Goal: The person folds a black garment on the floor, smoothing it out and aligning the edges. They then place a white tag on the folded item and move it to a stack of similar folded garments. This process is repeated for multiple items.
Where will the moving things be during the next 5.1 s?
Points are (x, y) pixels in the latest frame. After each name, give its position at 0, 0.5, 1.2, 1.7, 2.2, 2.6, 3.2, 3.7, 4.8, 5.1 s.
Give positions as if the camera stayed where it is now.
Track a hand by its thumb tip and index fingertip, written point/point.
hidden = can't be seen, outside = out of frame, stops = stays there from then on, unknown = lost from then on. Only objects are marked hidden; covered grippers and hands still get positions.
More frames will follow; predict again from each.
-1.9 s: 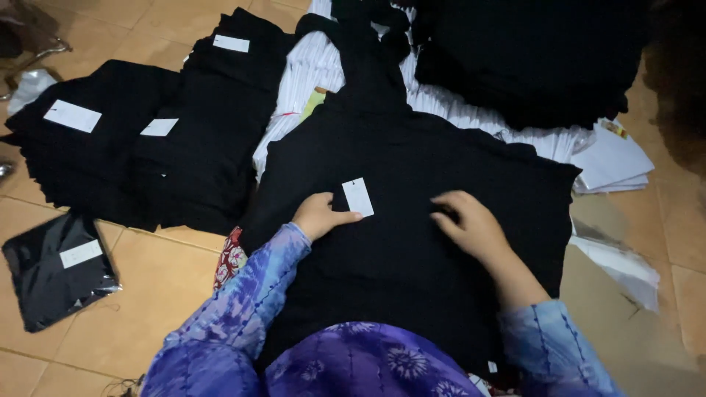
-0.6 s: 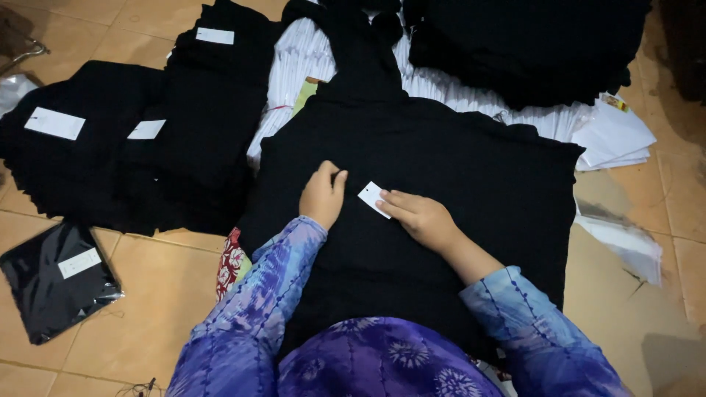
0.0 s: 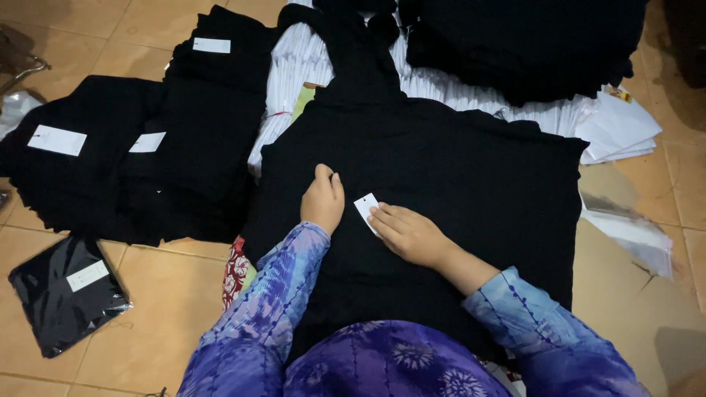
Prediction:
folded black garment: (397, 232) (394, 231) (394, 230) (396, 231) (396, 232) (396, 227) (236, 237) (42, 47) (90, 98) (90, 98)
white paper tag: (370, 212) (364, 209) (363, 210) (366, 212) (368, 215) (368, 212) (208, 200) outside (33, 98) (33, 98)
left hand: (334, 176)/(330, 177) (350, 180)/(331, 180) (353, 204)/(336, 204) (358, 220)/(350, 213) (363, 224)/(356, 217) (367, 228)/(359, 219) (203, 225)/(179, 242) outside (298, 161)/(302, 124) (345, 154)/(337, 125)
right hand: (378, 231)/(368, 216) (376, 233)/(370, 225) (375, 237)/(365, 212) (378, 243)/(370, 227) (389, 249)/(380, 234) (536, 167)/(509, 161) (537, 164)/(509, 164) (539, 157)/(512, 157) (509, 175)/(510, 160) (498, 176)/(508, 153)

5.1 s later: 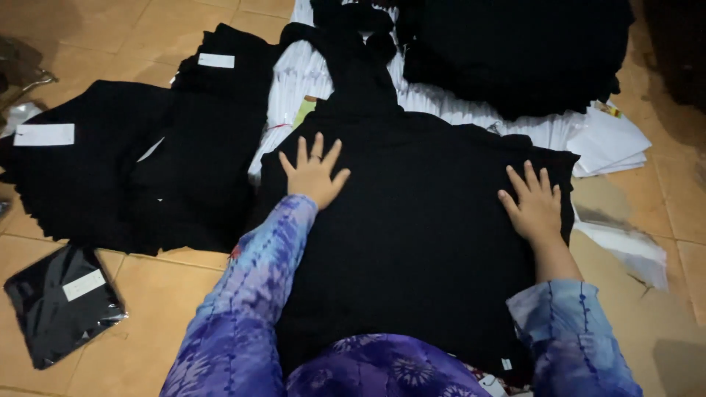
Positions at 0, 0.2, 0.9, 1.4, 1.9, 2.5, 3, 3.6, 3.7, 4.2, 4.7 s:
black long-sleeved shirt: (417, 229) (417, 229) (413, 228) (414, 226) (412, 227) (402, 220) (404, 214) (402, 212) (403, 208) (404, 210) (409, 213)
white paper tag: hidden (516, 326) (516, 326) (516, 326) (516, 326) (516, 326) (516, 326) (543, 316) (537, 309) (560, 309) hidden
left hand: (346, 173)/(338, 145) (338, 152)/(332, 126) (305, 117)/(304, 119) (298, 104)/(296, 105) (347, 180)/(331, 144) (328, 166)/(314, 134) (325, 161)/(312, 131) (325, 158)/(313, 129) (321, 164)/(309, 130) (261, 249)/(249, 219) (270, 254)/(257, 273)
right hand: (501, 193)/(510, 170) (511, 182)/(523, 160) (536, 166)/(540, 155) (546, 164)/(550, 158) (559, 163)/(564, 154) (489, 232)/(503, 199) (544, 294)/(549, 301) (554, 302)/(556, 308) (572, 299)/(580, 290) (554, 315)/(564, 302) (550, 297)/(564, 314)

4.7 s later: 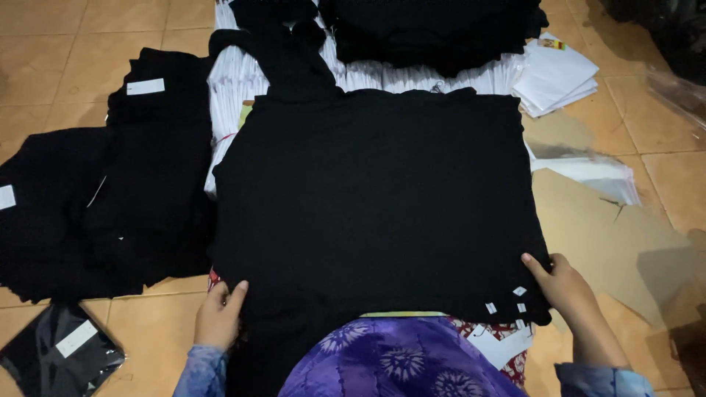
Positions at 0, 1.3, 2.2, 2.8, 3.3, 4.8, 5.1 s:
black long-sleeved shirt: (375, 207) (373, 210) (374, 212) (378, 207) (370, 207) (380, 184) (372, 183)
left hand: (241, 285)/(233, 308) (254, 335)/(255, 348) (234, 391)/(216, 380) outside outside (242, 217)/(237, 218) (238, 220)/(223, 212)
right hand: (528, 257)/(547, 270) (429, 302)/(425, 280) (361, 317)/(362, 290) (372, 299)/(362, 282) (517, 286)/(490, 254) (562, 195)/(564, 172) (507, 198)/(512, 183)

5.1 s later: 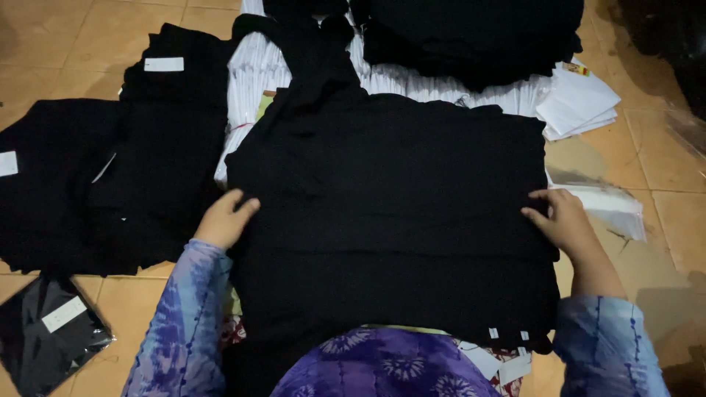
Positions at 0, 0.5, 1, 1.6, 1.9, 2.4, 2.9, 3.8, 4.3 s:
black long-sleeved shirt: (392, 182) (392, 185) (390, 186) (396, 186) (392, 197) (398, 198) (396, 195) (395, 195) (390, 193)
left hand: (254, 204)/(239, 194) (254, 207)/(246, 226) (243, 218)/(238, 219) (245, 220)/(237, 216) (237, 236)/(233, 234) (259, 230)/(248, 226) (247, 225)/(242, 221) (288, 232)/(268, 198) (282, 237)/(268, 202)
right hand: (528, 213)/(534, 198) (544, 232)/(546, 242) (543, 239)/(546, 251) (545, 238)/(553, 217) (566, 252)/(571, 232) (551, 237)/(552, 226) (556, 240)/(561, 230) (588, 240)/(584, 235) (540, 242)/(547, 222)

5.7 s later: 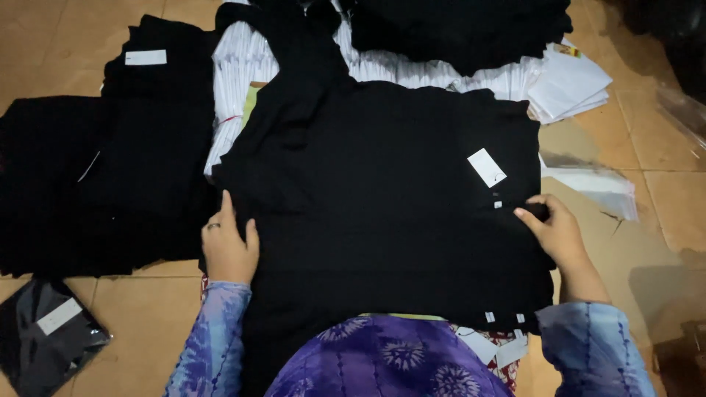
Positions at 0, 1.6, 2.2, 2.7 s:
black long-sleeved shirt: (377, 185) (341, 174) (374, 182) (375, 186)
left hand: (250, 225)/(225, 194) (283, 227)/(230, 191) (258, 224)/(252, 219) (245, 226)/(253, 219)
right hand: (521, 216)/(530, 206) (309, 21)/(290, 23) unknown

